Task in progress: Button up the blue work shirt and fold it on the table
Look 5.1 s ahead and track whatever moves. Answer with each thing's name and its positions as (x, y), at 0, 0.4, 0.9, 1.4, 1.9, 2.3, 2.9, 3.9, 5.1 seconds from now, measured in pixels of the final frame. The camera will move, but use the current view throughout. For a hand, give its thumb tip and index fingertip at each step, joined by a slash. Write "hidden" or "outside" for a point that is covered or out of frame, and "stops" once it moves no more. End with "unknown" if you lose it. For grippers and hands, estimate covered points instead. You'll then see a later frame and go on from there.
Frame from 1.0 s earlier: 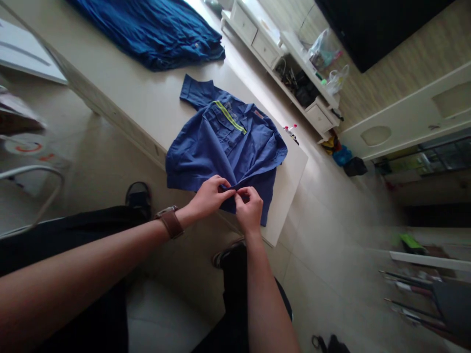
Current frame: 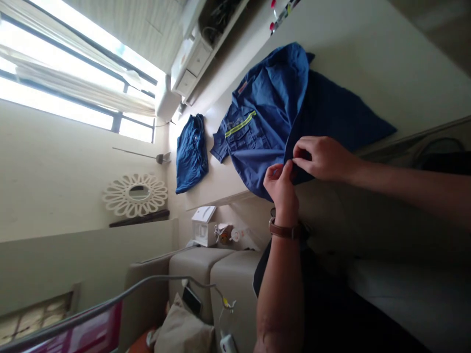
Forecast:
blue work shirt with yellow stripes: (280, 120) (268, 130) (265, 132) (268, 129) (272, 133) (272, 137) (272, 138) (266, 141) (260, 150)
left hand: (290, 159)/(285, 165) (295, 157)/(297, 167) (298, 161)/(298, 176) (292, 179)/(299, 170) (285, 181)/(292, 170) (283, 179)/(283, 179) (287, 184)/(288, 185) (282, 164)/(282, 163) (285, 171)/(289, 158)
right hand: (289, 159)/(299, 161) (298, 157)/(300, 159) (297, 158)/(302, 156) (309, 153)/(310, 154) (313, 171)/(295, 160) (313, 171)/(302, 157) (316, 163)/(293, 156) (307, 146)/(311, 127) (297, 163)/(293, 155)

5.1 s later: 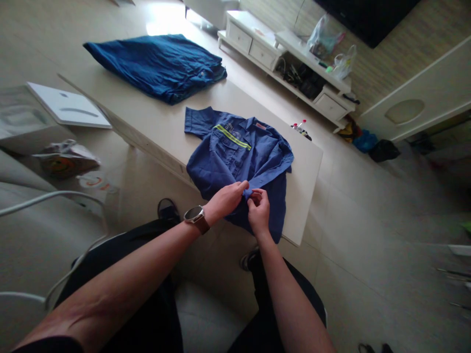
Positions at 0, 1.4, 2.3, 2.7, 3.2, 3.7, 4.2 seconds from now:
left hand: (239, 195)/(249, 192) (244, 197)/(243, 198) (242, 201)/(245, 202) (246, 206)/(242, 205) (228, 194)/(229, 200) (228, 196)/(230, 196) (237, 185)/(241, 186)

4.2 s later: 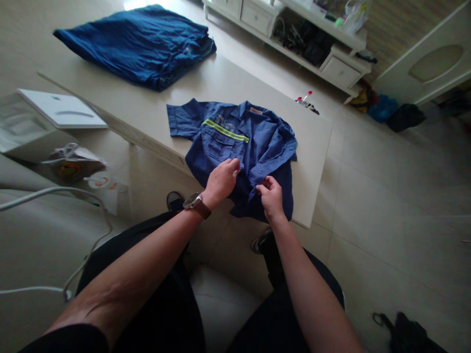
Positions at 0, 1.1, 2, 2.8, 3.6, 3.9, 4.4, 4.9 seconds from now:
blue work shirt with yellow stripes: (241, 154) (242, 157) (243, 158) (242, 158) (243, 160) (244, 162) (245, 164) (242, 166)
left hand: (237, 170)/(240, 171) (243, 180)/(251, 175) (248, 181)/(253, 185) (247, 182)/(244, 172) (246, 189)/(250, 180) (245, 198)/(254, 188) (241, 189)/(241, 191) (233, 186)/(235, 184)

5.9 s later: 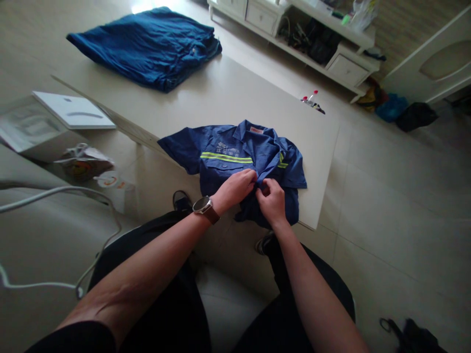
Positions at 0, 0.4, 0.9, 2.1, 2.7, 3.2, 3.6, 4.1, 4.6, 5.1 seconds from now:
blue work shirt with yellow stripes: (250, 167) (250, 166) (252, 166) (253, 167) (253, 170) (254, 171) (254, 169) (253, 175) (254, 177) (258, 181)
left hand: (251, 183)/(256, 184) (249, 184)/(254, 185) (254, 185)/(256, 184) (253, 183)/(254, 179) (255, 189)/(256, 187) (252, 189)/(252, 190) (249, 191)/(254, 188) (251, 203)/(254, 204) (253, 183)/(253, 178) (251, 182)/(253, 182)
right hand: (259, 189)/(259, 188) (256, 184)/(254, 185) (259, 184)/(257, 186) (260, 183)/(260, 186) (259, 183)/(261, 187) (255, 183)/(259, 185) (256, 183)/(261, 185) (259, 183)/(273, 177) (280, 183)/(277, 188) (279, 181)/(279, 181)

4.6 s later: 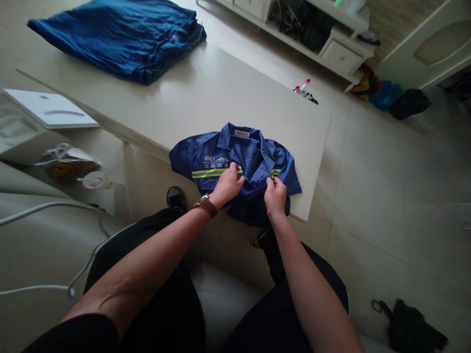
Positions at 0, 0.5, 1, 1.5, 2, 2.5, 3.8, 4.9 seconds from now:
blue work shirt with yellow stripes: (243, 172) (247, 175) (245, 174) (245, 176) (246, 177) (246, 177) (244, 182) (250, 200)
left hand: (242, 178)/(243, 173) (241, 177)/(243, 177) (245, 173)/(246, 173) (243, 175)/(248, 175) (248, 178)/(250, 178) (249, 176)/(244, 175) (219, 167)/(215, 154) (215, 170)/(212, 173)
right hand: (269, 177)/(266, 182) (268, 174)/(269, 175) (258, 172)/(260, 173) (249, 176)/(250, 174) (252, 178)/(253, 179) (251, 178)/(251, 180) (268, 186)/(270, 178) (290, 196)/(294, 194)

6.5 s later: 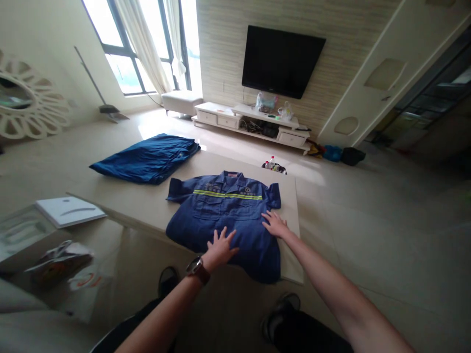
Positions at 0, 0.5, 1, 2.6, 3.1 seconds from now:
left hand: (237, 247)/(235, 229) (237, 269)/(238, 253) (236, 272)/(236, 258) (238, 285)/(242, 264) (240, 296)/(245, 279)

